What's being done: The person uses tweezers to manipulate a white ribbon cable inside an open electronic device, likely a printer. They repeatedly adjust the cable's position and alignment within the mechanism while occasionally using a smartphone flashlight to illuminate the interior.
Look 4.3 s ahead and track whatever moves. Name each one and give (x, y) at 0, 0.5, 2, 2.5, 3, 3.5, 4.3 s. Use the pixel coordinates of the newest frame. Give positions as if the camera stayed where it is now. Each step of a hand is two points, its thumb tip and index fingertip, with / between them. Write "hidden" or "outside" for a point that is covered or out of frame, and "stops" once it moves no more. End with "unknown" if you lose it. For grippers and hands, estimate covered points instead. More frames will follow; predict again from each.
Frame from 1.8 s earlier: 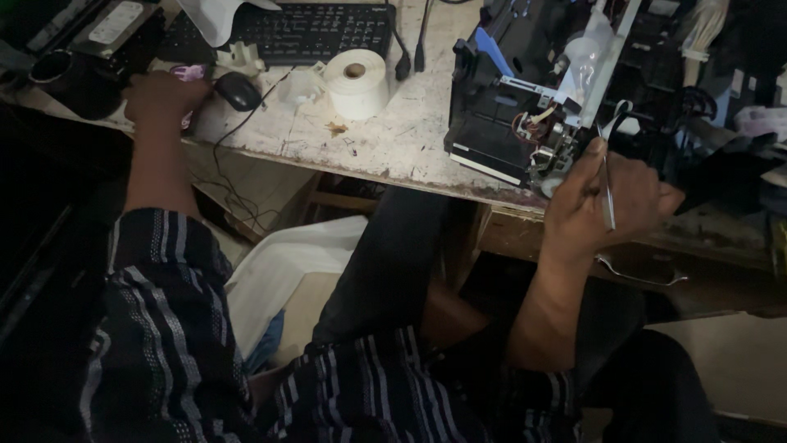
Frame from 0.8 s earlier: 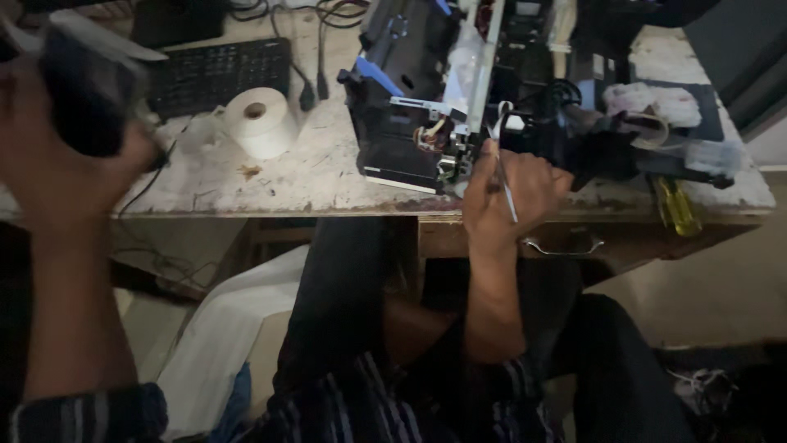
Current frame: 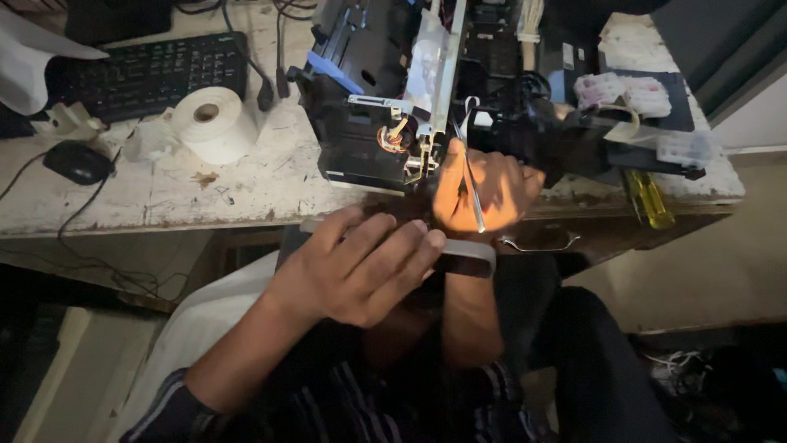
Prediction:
smartphone: (443, 256) (423, 268) (403, 275) (404, 275) (405, 277) (408, 274) (412, 276)
metal tweezers: (471, 182) (465, 181) (508, 158) (490, 162) (484, 181) (491, 174) (489, 174)
left hand: (429, 259)/(436, 231) (412, 278)/(390, 232) (388, 278)/(378, 242) (390, 278)/(380, 238) (390, 281)/(380, 240) (393, 280)/(385, 235) (396, 283)/(389, 239)
right hand: (453, 137)/(455, 165) (454, 139)/(454, 162) (462, 150)/(492, 144) (458, 138)/(483, 150) (454, 147)/(473, 164) stops

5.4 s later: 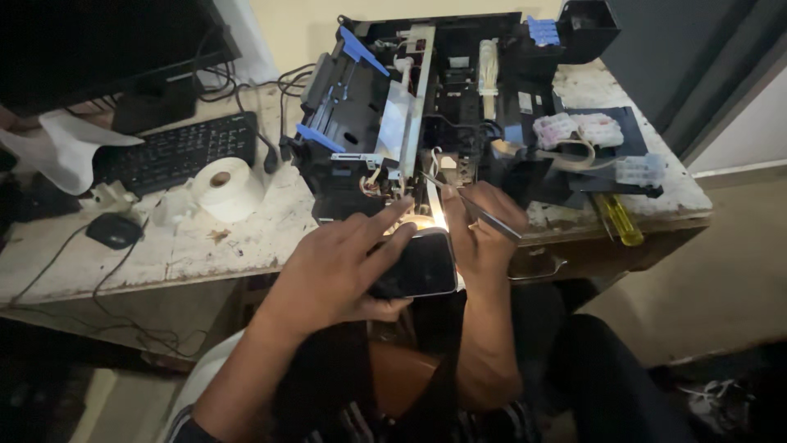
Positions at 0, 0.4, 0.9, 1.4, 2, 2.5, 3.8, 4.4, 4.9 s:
smartphone: (408, 266) (416, 254) (415, 244) (408, 278) (405, 289) (309, 240) (407, 311) (413, 304) (410, 305)
metal tweezers: (476, 209) (485, 205) (482, 212) (487, 217) (477, 183) (467, 203) (467, 204) (464, 207) (471, 209)
left hand: (398, 313)/(405, 229) (397, 308)/(418, 214) (397, 295)/(415, 205) (392, 323)/(403, 238) (391, 332)/(398, 253) (344, 261)/(271, 202) (426, 333)/(378, 269) (429, 329)/(385, 265) (426, 327)/(384, 265)
right hand: (447, 187)/(455, 205) (455, 185)/(461, 205) (453, 188)/(458, 206) (456, 199)/(469, 208) (443, 178)/(470, 183) (435, 190)/(453, 196) (436, 184)/(453, 198) (433, 192)/(451, 199) (442, 199)/(459, 201)

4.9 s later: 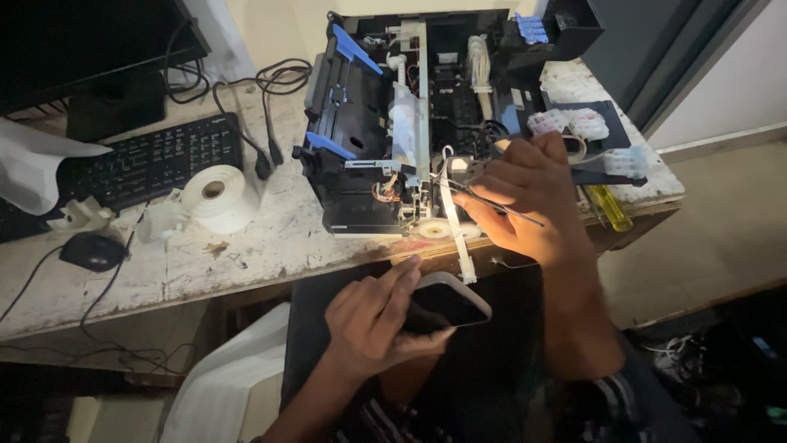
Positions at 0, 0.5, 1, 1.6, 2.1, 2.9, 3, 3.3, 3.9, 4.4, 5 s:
metal tweezers: (492, 204) (489, 187) (494, 192) (476, 200) (471, 206) (478, 200) (477, 200) (476, 202) (472, 204) (464, 207) (461, 209)
right hand: (460, 196)/(480, 197) (450, 182)/(477, 187) (460, 173)/(478, 186) (450, 174)/(455, 199) (451, 174)/(453, 199) (454, 170)/(454, 199) (454, 170)/(454, 198) (453, 173)/(454, 199) (451, 173)/(453, 201) (445, 177)/(448, 199) (444, 178)/(447, 193)

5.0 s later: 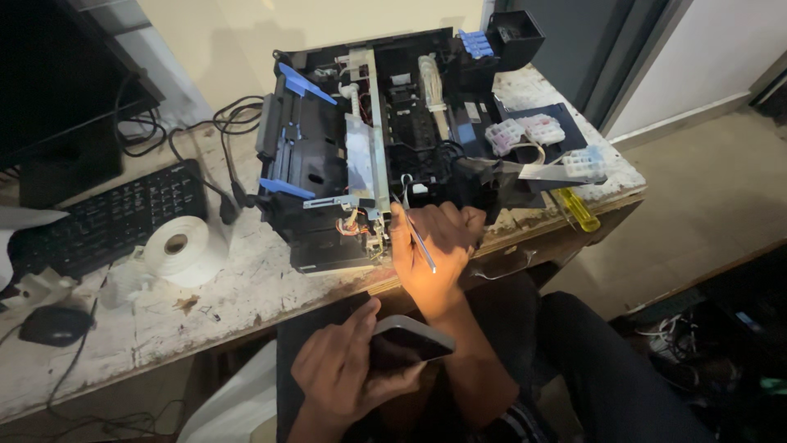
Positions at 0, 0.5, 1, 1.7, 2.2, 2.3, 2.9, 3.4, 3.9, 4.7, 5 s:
smartphone: (403, 345) (414, 348) (415, 348) (417, 350) (416, 352) (415, 351) (404, 349) (395, 343) (422, 332) (398, 343) (397, 340)
metal tweezers: (417, 237) (413, 237) (414, 237) (414, 235) (417, 230) (418, 231) (468, 233) (473, 205) (466, 250) (494, 231) (464, 209)
left hand: (422, 357)/(365, 308) (432, 362)/(372, 315) (433, 364)/(374, 316) (438, 374)/(374, 316) (435, 373)/(375, 317) (436, 373)/(374, 317) (423, 370)/(362, 315) (414, 365)/(353, 313) (436, 358)/(399, 295) (413, 363)/(376, 304) (411, 361)/(372, 304)
right hand: (396, 208)/(402, 222) (395, 205)/(404, 226) (396, 205)/(403, 226) (394, 205)/(401, 221) (395, 207)/(402, 215) (394, 208)/(403, 216) (449, 223)/(460, 217) (463, 209)/(473, 191) (457, 261)/(480, 230) (457, 235)/(486, 219) (431, 215)/(449, 201)

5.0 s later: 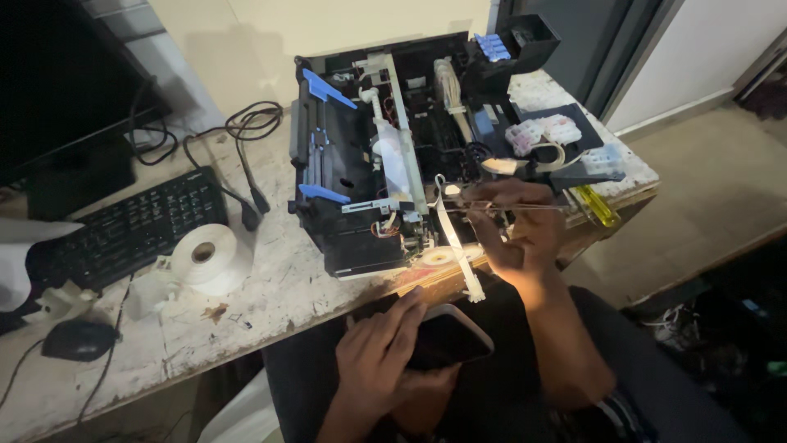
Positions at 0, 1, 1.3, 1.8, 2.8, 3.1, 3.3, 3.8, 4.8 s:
smartphone: (443, 338) (441, 343) (440, 340) (456, 317) (458, 284) (450, 321) (447, 319) (425, 314) (401, 333)
metal tweezers: (507, 207) (478, 213) (487, 209) (499, 200) (506, 205) (489, 192) (476, 194) (487, 200) (461, 235)
left hand: (457, 358)/(416, 303) (459, 361)/(417, 304) (457, 360)/(417, 305) (456, 336)/(435, 279) (462, 321)/(440, 252) (448, 348)/(435, 283) (455, 352)/(430, 282) (441, 342)/(403, 279) (430, 349)/(369, 293)
right hand: (471, 213)/(493, 199) (450, 214)/(489, 204) (460, 211)/(492, 204) (472, 204)/(515, 187) (481, 211)/(527, 194) (464, 204)/(488, 188) (445, 202)/(465, 183) (461, 197)/(492, 191) (442, 220)/(460, 240)

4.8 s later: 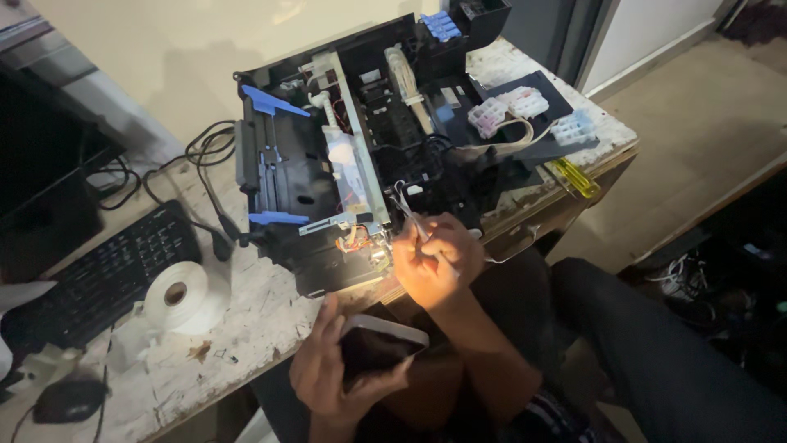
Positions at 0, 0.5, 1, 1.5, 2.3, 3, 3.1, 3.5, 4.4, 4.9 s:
smartphone: (376, 348) (452, 394) (440, 390) (436, 379) (481, 435) outside outside (446, 437) (487, 423) outside
metal tweezers: (424, 236) (422, 244) (416, 238) (448, 238) (455, 207) (446, 236) (450, 225) (447, 217) (444, 215) (387, 211)
left hand: (411, 358)/(335, 314) (410, 366)/(400, 362) (448, 390)/(396, 363) (448, 391)/(385, 349) (437, 427)/(414, 400) outside/(415, 421) outside/(415, 422) (449, 439)/(432, 410) (489, 430)/(462, 391) outside
right hand: (403, 222)/(423, 242) (399, 226)/(424, 248) (398, 223)/(421, 249) (418, 220)/(447, 230) (429, 206)/(468, 201) (416, 228)/(449, 228) (418, 220)/(453, 219) (417, 211)/(454, 212) (415, 216)/(444, 210) (374, 227)/(400, 219)

